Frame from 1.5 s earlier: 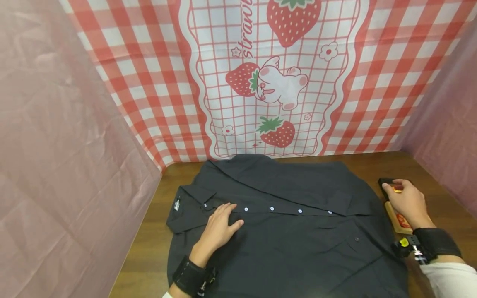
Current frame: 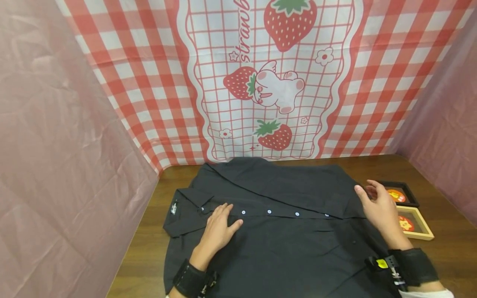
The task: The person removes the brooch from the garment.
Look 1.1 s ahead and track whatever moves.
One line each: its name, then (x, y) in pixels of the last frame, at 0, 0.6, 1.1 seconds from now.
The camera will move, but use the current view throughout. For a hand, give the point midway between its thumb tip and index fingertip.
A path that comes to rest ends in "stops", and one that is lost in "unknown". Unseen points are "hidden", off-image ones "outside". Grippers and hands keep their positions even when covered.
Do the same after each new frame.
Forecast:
right hand: (366, 184) (356, 188) (352, 188)

